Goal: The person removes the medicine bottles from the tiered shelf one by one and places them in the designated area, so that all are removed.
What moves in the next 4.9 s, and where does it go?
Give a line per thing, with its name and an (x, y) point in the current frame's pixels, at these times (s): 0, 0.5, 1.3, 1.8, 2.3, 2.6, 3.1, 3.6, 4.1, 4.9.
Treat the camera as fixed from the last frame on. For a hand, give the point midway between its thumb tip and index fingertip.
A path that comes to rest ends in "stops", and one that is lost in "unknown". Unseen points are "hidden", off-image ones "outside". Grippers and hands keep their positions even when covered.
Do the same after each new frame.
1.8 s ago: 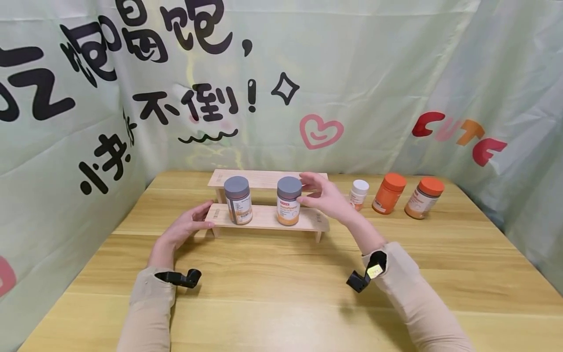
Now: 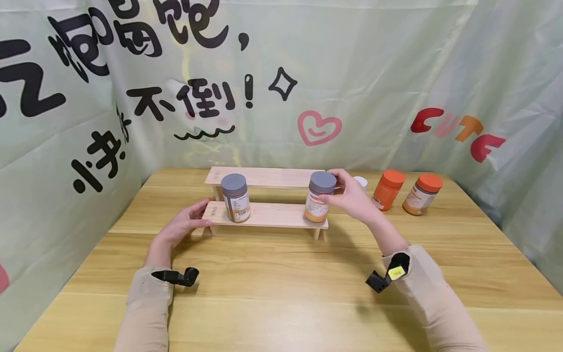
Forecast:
gray-capped medicine bottle with white and orange label: (319, 197) (349, 193) (368, 208) stops
right hand: (327, 186) (357, 181) (379, 198) (380, 201) (379, 200) (382, 194) (380, 182) (353, 170) (306, 168) (252, 179)

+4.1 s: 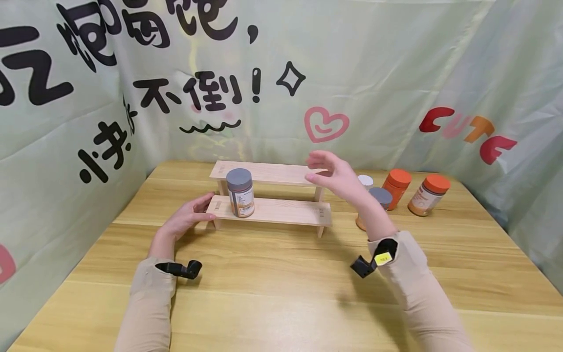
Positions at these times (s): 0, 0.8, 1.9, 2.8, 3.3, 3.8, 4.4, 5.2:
gray-capped medicine bottle with white and orange label: (241, 193) (241, 193) (242, 193) (259, 195) (283, 194) (311, 193) (356, 182) (407, 171)
right hand: (312, 165) (258, 175) (243, 184) (262, 187) (286, 186) (315, 184) (364, 170) (420, 160)

